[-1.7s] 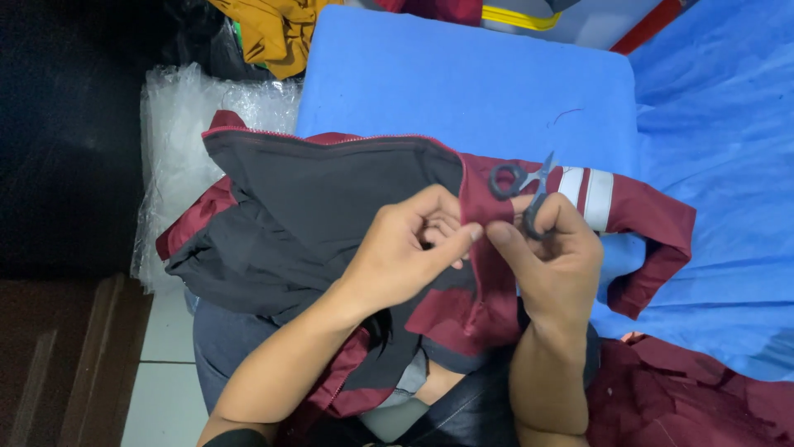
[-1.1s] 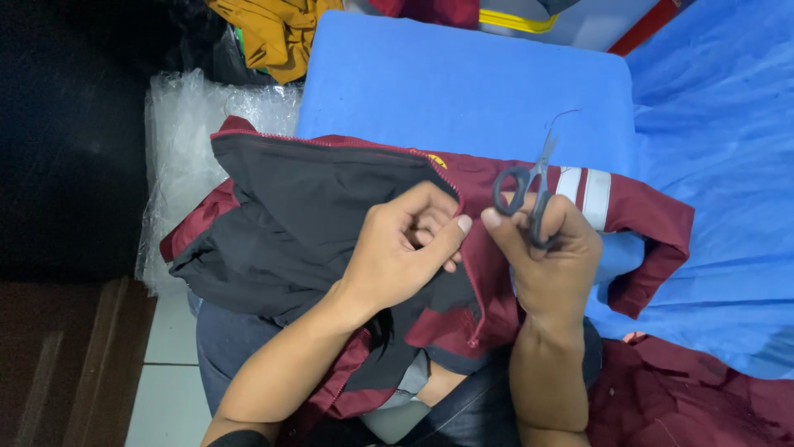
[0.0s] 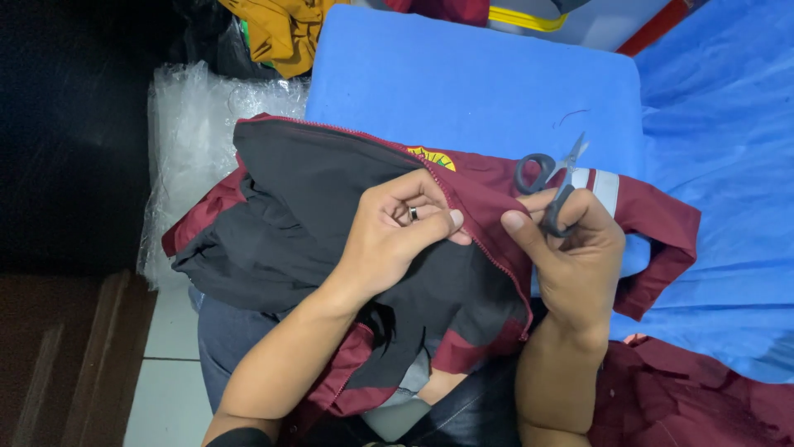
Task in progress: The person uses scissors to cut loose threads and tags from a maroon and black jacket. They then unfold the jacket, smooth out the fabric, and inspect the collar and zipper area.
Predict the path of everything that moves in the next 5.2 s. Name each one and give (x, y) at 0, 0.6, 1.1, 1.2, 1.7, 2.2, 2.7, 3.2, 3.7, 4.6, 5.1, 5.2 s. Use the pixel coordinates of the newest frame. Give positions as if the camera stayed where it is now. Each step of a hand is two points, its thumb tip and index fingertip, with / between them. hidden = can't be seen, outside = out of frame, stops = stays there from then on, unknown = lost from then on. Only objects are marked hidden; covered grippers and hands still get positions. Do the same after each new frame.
small black-handled scissors: (555, 181) (553, 181) (553, 185) (550, 186) (544, 185) (542, 185) (527, 192) (543, 187) (525, 199) (547, 178) (532, 178) (526, 186)
left hand: (459, 218)/(459, 213) (473, 232)/(474, 229) (467, 223)/(472, 214) (474, 230)/(474, 217) (465, 229)/(466, 224) (467, 227)/(466, 219) (434, 185)/(448, 200) (474, 245)/(476, 223) (435, 193)/(441, 195) (452, 204)/(450, 190) (486, 254)/(482, 261) (462, 234)/(468, 244)
right hand: (509, 214)/(560, 244) (496, 202)/(550, 241) (501, 202)/(550, 245) (497, 207)/(544, 250) (491, 207)/(537, 247) (490, 207)/(533, 246) (473, 213)/(508, 242) (491, 207)/(531, 245) (482, 230)/(519, 258) (505, 200)/(532, 241) (481, 216)/(525, 234) (476, 229)/(517, 245)

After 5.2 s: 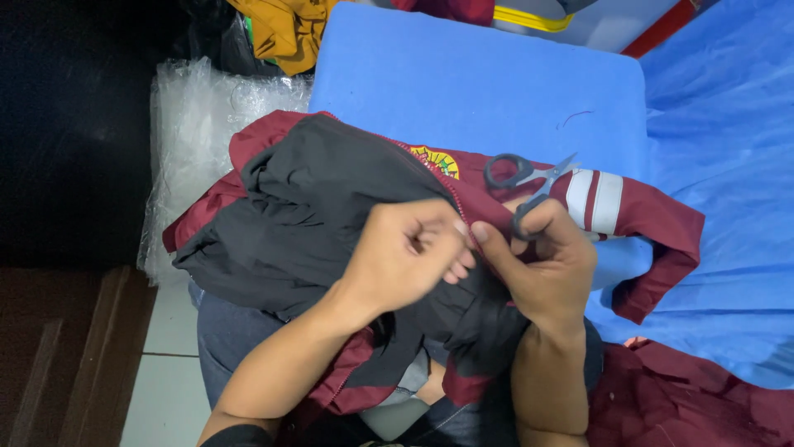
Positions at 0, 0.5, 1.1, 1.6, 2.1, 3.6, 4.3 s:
maroon and black jacket: (391, 230) (386, 230) (394, 225) (392, 232) (407, 236) (408, 241) (408, 242)
small black-handled scissors: (528, 186) (535, 174) (530, 190) (520, 195) (519, 204) (534, 190) (529, 194)
left hand: (463, 234)/(469, 243) (459, 202)/(468, 221) (493, 266)/(454, 284) (443, 216)/(429, 227) (405, 178)/(421, 193) (450, 229)/(463, 254) (428, 216)/(440, 223)
right hand: (477, 228)/(519, 245) (500, 201)/(537, 231) (487, 217)/(528, 252) (473, 217)/(505, 248) (474, 230)/(497, 256) (493, 209)/(531, 248) (492, 221)/(538, 257)

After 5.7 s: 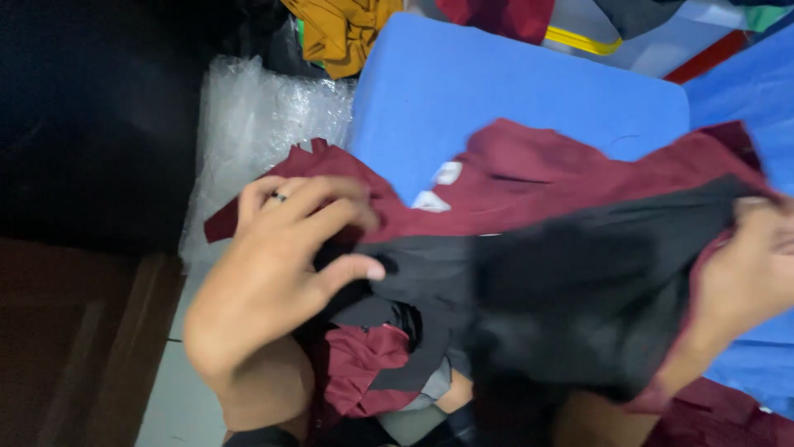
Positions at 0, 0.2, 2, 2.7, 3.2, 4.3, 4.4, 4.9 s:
maroon and black jacket: (496, 255) (480, 247) (505, 246) (496, 242) (504, 257) (487, 253) stops
small black-handled scissors: hidden hidden hidden (773, 209) (689, 225) (676, 208) stops
left hand: (387, 268)/(368, 221) (361, 252)/(326, 232) (392, 199)/(417, 197) (277, 243)/(313, 240) (478, 295)/(462, 231) (427, 194)/(437, 202) (412, 186)/(424, 193) (454, 217)/(452, 197)
right hand: (747, 204)/(755, 229) (780, 136)/(750, 117) unknown

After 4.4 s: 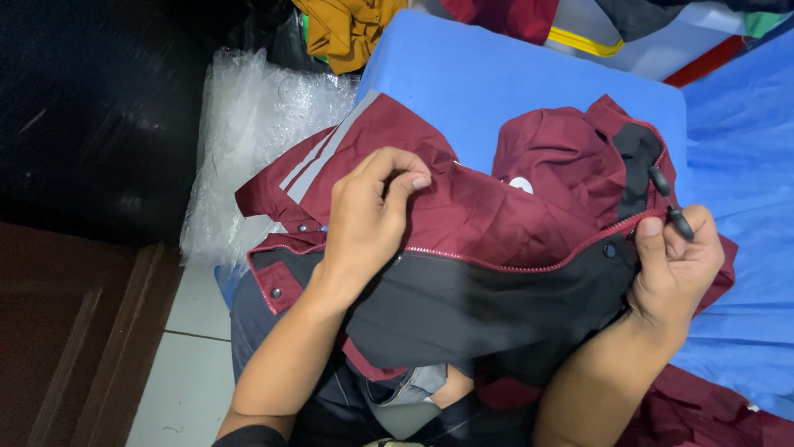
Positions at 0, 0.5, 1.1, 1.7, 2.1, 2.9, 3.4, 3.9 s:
small black-handled scissors: (670, 202) (666, 200) (662, 200) (657, 198) stops
left hand: (414, 173)/(425, 181) (455, 205)/(453, 186) (347, 144)/(363, 149) (342, 157)/(378, 133) (443, 177)/(436, 178) (251, 124)/(215, 61) (424, 176)/(414, 163) (293, 104)/(259, 59)

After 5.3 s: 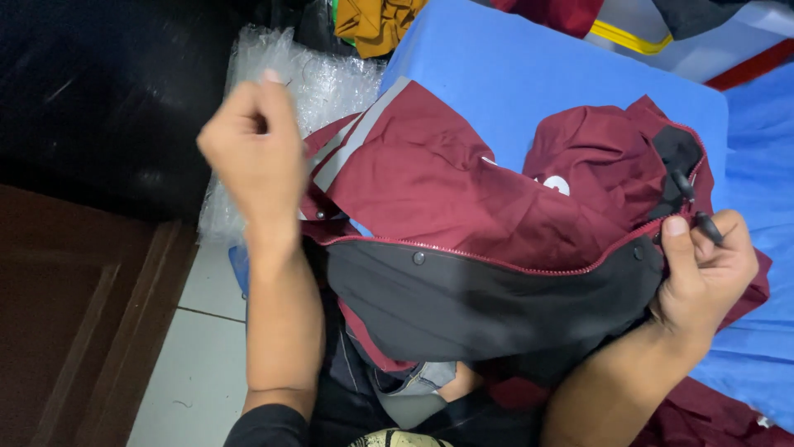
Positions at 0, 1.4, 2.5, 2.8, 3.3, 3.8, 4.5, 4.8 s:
maroon and black jacket: (502, 241) (504, 242) (504, 241) (504, 241) (516, 227) (531, 243) (528, 245) (530, 238)
small black-handled scissors: (695, 205) (694, 205) (695, 205) (694, 205) (667, 217) (667, 210) (632, 197) (638, 187)
left hand: (275, 82)/(283, 109) (427, 223)/(431, 219) (408, 156)/(403, 165) (359, 120)/(366, 104) (588, 294)/(571, 248) (499, 207)/(501, 204) (496, 207)/(495, 210) (497, 201)/(498, 203)
right hand: (675, 219)/(704, 258) (674, 216)/(704, 257) (673, 218)/(706, 256) (671, 217)/(706, 260) (643, 232)/(668, 273) (623, 231)/(653, 263) (598, 215)/(622, 240) (604, 208)/(632, 233)

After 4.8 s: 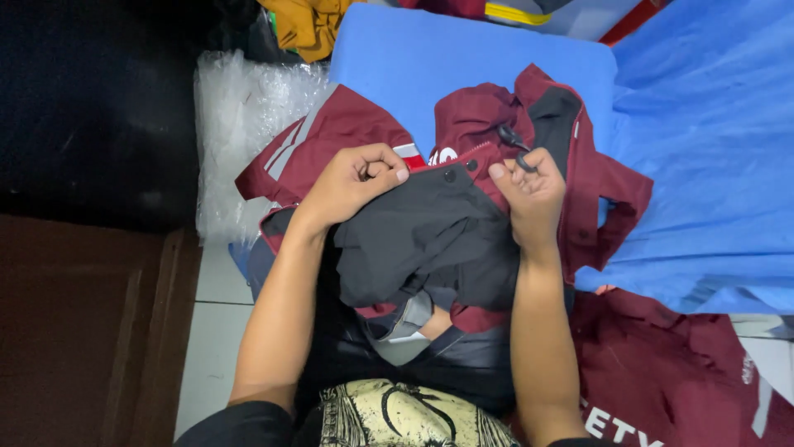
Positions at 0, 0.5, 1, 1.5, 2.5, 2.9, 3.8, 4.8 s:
small black-handled scissors: (519, 147) (524, 159) (525, 170) (544, 172) (731, 159) (730, 138) (531, 159) (582, 161)
left hand: (404, 177)/(405, 178) (406, 180)/(408, 179) (440, 196)/(435, 179) (447, 207)/(451, 198) (347, 213)/(351, 214) (335, 219)/(344, 222) (353, 223)/(374, 203) (388, 199)/(378, 219)
right hand: (498, 166)/(521, 182) (499, 179)/(528, 191) (486, 194)/(513, 213) (504, 194)/(536, 212) (693, 160)/(721, 204) (690, 143)/(708, 166) (511, 168)/(539, 213) (564, 165)/(582, 207)

